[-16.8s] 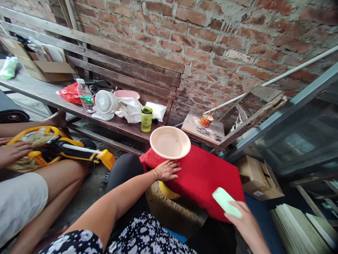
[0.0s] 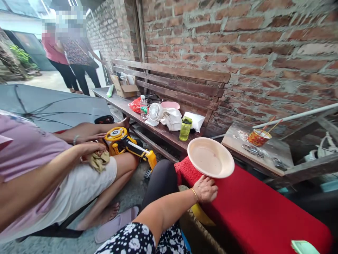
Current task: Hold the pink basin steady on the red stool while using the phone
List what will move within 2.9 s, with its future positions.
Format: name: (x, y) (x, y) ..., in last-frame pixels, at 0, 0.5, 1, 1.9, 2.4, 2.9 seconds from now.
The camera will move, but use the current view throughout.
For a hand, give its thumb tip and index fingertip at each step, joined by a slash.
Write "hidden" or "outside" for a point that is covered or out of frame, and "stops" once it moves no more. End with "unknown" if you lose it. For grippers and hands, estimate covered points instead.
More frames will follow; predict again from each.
mint green phone-shaped object: hidden hidden outside (254, 196) (238, 176) (331, 243)
left hand: (218, 193)/(215, 190) (215, 191)/(215, 189) (214, 191)/(215, 189) (213, 190)/(217, 190) stops

